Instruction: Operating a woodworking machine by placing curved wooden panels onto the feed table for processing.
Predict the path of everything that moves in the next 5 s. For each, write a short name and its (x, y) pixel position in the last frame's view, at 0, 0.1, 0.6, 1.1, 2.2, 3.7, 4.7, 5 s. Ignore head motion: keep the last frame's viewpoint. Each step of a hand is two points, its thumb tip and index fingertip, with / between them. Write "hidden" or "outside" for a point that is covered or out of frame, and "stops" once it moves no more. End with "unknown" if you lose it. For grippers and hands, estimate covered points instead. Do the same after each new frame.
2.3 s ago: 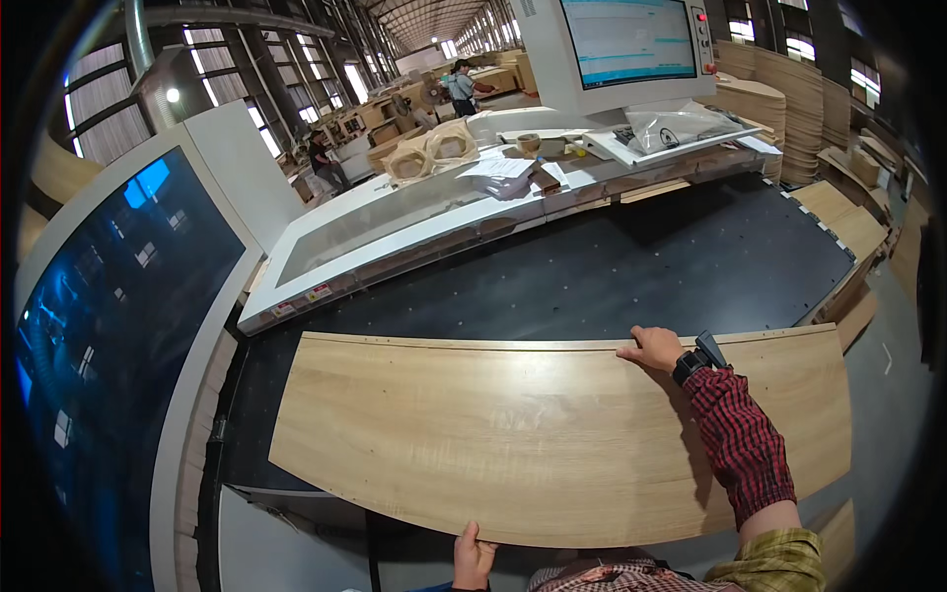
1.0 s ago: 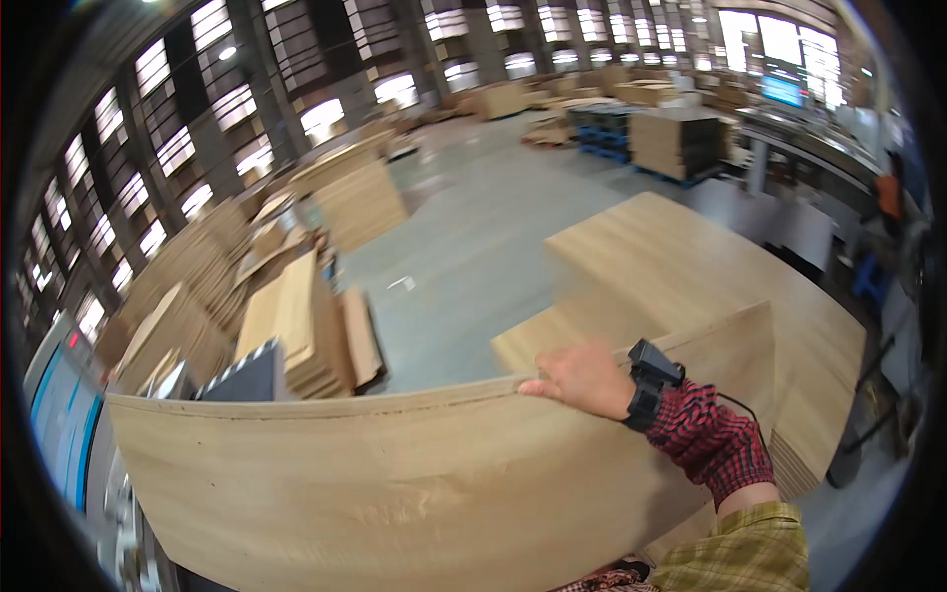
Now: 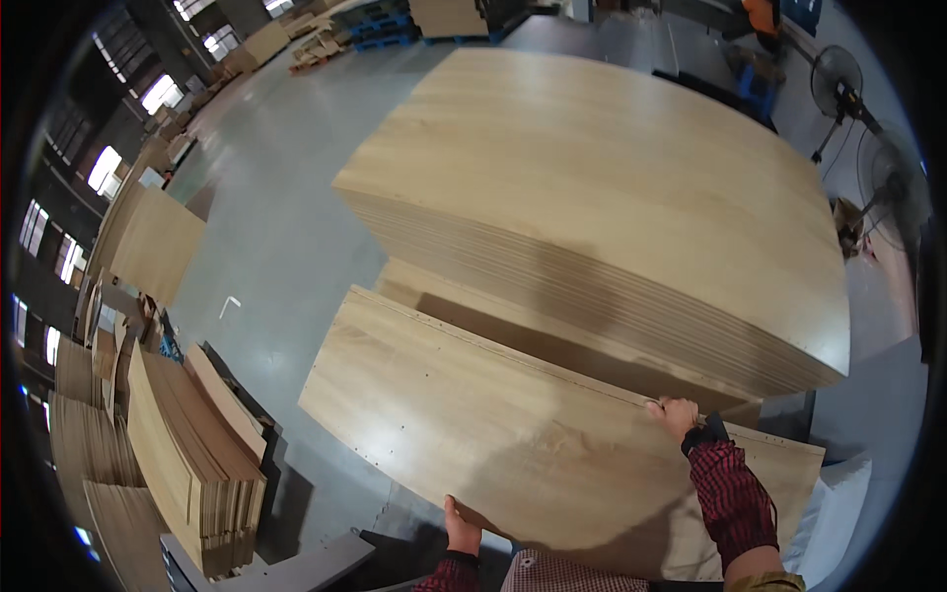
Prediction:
drilled light wood panel: (540, 451) (549, 446) (556, 405) (521, 389) (521, 389) hidden hidden hidden
grooved light wood panel: (160, 432) (160, 432) (160, 432) (160, 432) (160, 432) (159, 449) (136, 457) (134, 487)
left hand: (447, 498)/(465, 488) (456, 492)/(476, 486) (469, 459)/(484, 458) (474, 511)/(483, 510) (248, 511)/(254, 506) (200, 476)/(214, 485) (163, 487)/(166, 489) (156, 529)/(158, 530)
right hand: (647, 408)/(664, 412) (645, 407)/(661, 411) (647, 371)/(651, 367) (627, 448)/(629, 451) (359, 396)/(365, 400) (186, 435)/(194, 436) (155, 421)/(161, 421) (149, 434)/(140, 440)

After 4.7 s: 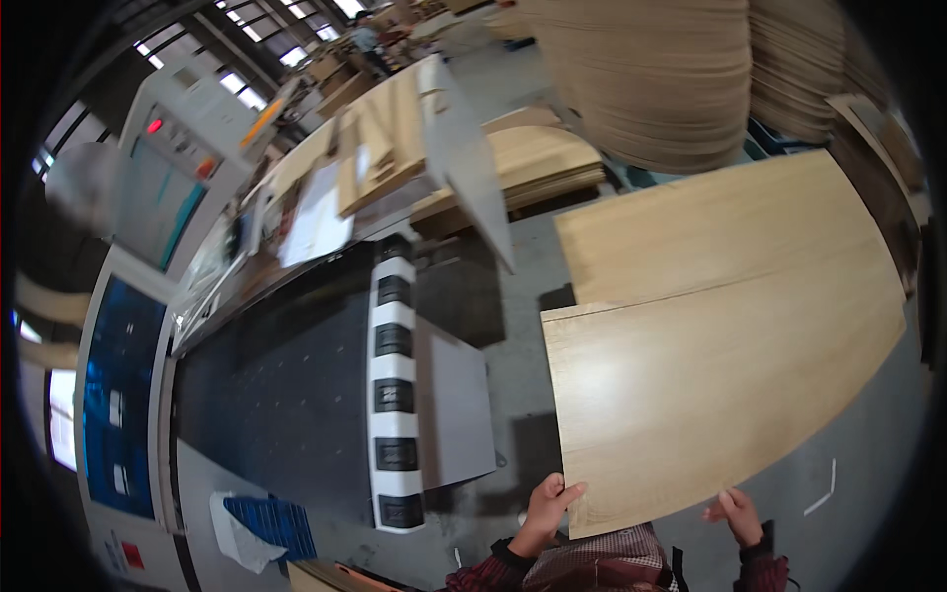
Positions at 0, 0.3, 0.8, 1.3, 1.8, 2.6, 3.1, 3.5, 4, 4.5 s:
grooved light wood panel: (732, 392) (612, 443) (340, 487) (225, 461) (220, 464) (198, 413) (197, 407) (199, 392) (194, 380) (199, 373)
left hand: (582, 485)/(577, 486) (436, 513)/(434, 511) (258, 501)/(260, 500) (200, 486)/(202, 488) (238, 494)/(232, 483) (222, 454)/(218, 445) (208, 440)/(204, 430) (203, 427)/(200, 416) (202, 409)/(198, 400) (198, 401)/(195, 394)
right hand: (721, 502)/(720, 498) (691, 515)/(706, 490) (473, 556)/(476, 522) (365, 554)/(351, 510) (279, 518)/(272, 490) (228, 468)/(221, 451) (230, 456)/(220, 435) (232, 451)/(223, 429) (222, 415)/(215, 402) (219, 403)/(212, 389)

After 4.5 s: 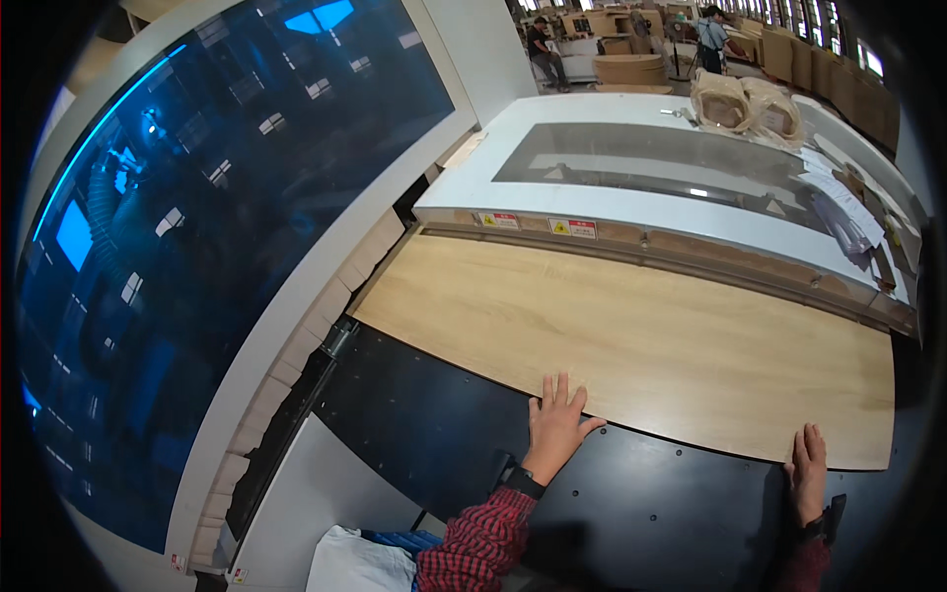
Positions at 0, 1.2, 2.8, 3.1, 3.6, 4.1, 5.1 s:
grooved light wood panel: (629, 337) (613, 335) (533, 303) stops
left hand: (600, 418)/(578, 388) (599, 415)/(581, 383) outside unknown
right hand: (789, 468)/(800, 432) (754, 455)/(769, 435) outside unknown

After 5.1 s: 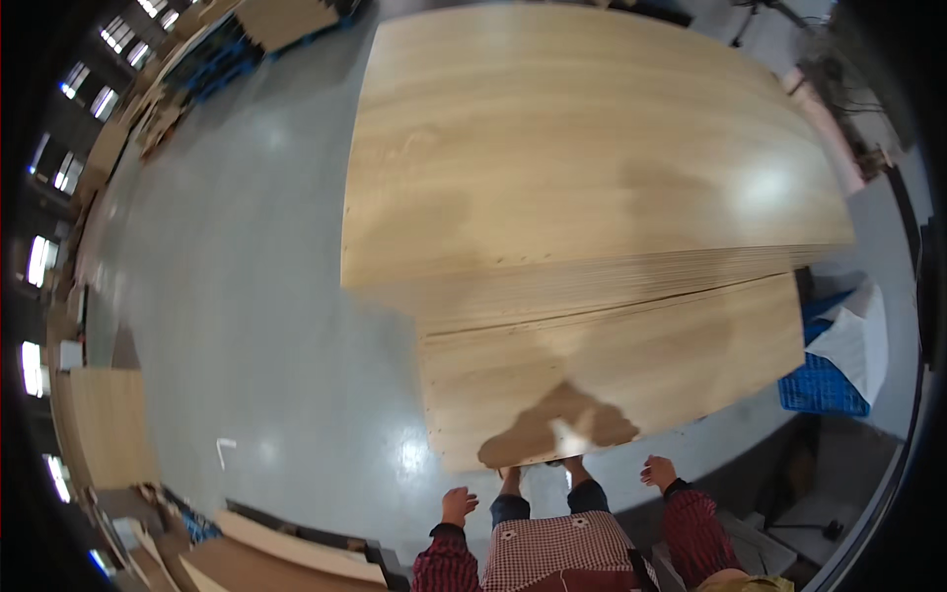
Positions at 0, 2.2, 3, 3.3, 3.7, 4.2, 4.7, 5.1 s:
drilled light wood panel: (614, 382) (659, 360) (625, 343) stops
left hand: (466, 487)/(471, 490) (528, 475)/(524, 468) (610, 496)/(599, 491) (761, 455)/(750, 454) (774, 435)/(764, 434) (840, 387)/(833, 389) (832, 414)/(827, 417) (839, 419)/(832, 421)
right hand: (651, 455)/(647, 465) (652, 422)/(646, 426) (646, 507)/(643, 507) (767, 491)/(765, 488) (796, 493)/(793, 491) (849, 457)/(847, 455) (869, 451)/(871, 449) (865, 443)/(865, 447)

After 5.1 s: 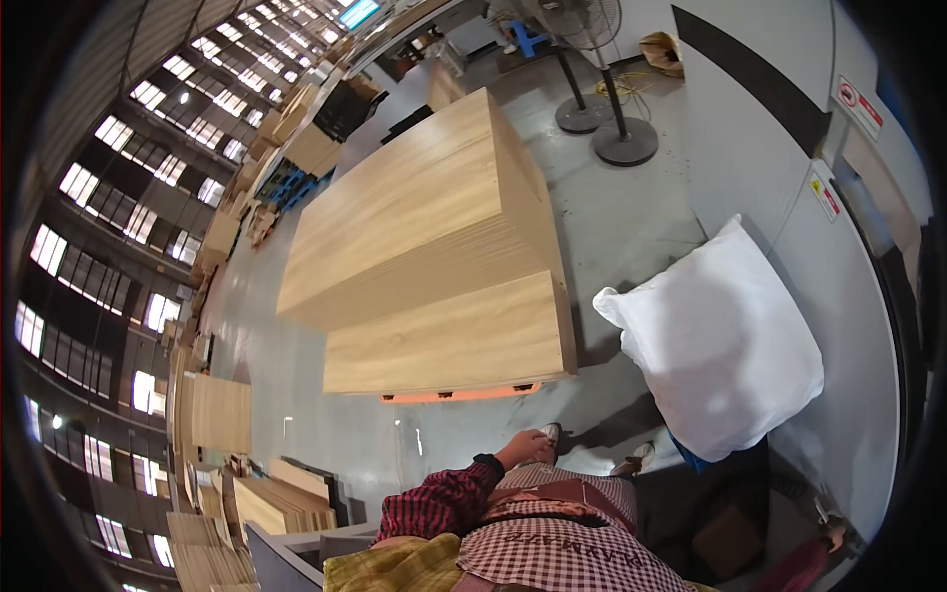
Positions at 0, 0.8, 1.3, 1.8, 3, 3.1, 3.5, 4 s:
brass air blow gun with coiled hose: (833, 539) (718, 475) (376, 435) (491, 348) (380, 344) (376, 363) (347, 411) (397, 428)
left hand: (545, 439)/(547, 440) (564, 451)/(572, 437) (369, 417)/(382, 419) (318, 424)/(329, 419) (324, 423)/(330, 425) (326, 413)/(333, 415) (346, 375)/(357, 379) (394, 371)/(410, 373)
right hand: (841, 518)/(842, 525) (721, 486)/(720, 487) (383, 442)/(384, 419) (488, 353)/(488, 367) (376, 353)/(379, 361) (374, 371)/(377, 380) (348, 418)/(355, 429) (401, 443)/(406, 454)

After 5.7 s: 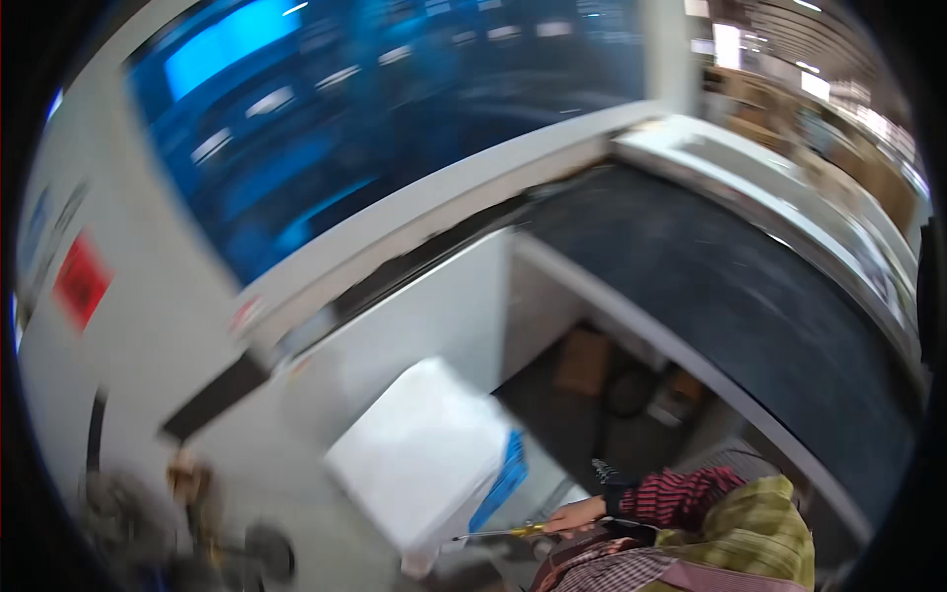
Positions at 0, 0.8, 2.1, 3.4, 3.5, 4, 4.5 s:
brass air blow gun with coiled hose: (524, 530) (717, 397) (656, 417) (616, 389) (598, 367) (527, 291) hidden
left hand: outside (599, 398)/(606, 399) (551, 354)/(559, 359) (614, 369)/(616, 373) (600, 353)/(600, 359) (520, 288)/(523, 288) (581, 386)/(577, 388)
right hand: (546, 528)/(556, 537) (723, 413)/(705, 423) (660, 423)/(655, 436) (636, 424)/(635, 413) (652, 424)/(651, 422) (650, 486)/(647, 489) (622, 551)/(614, 556)

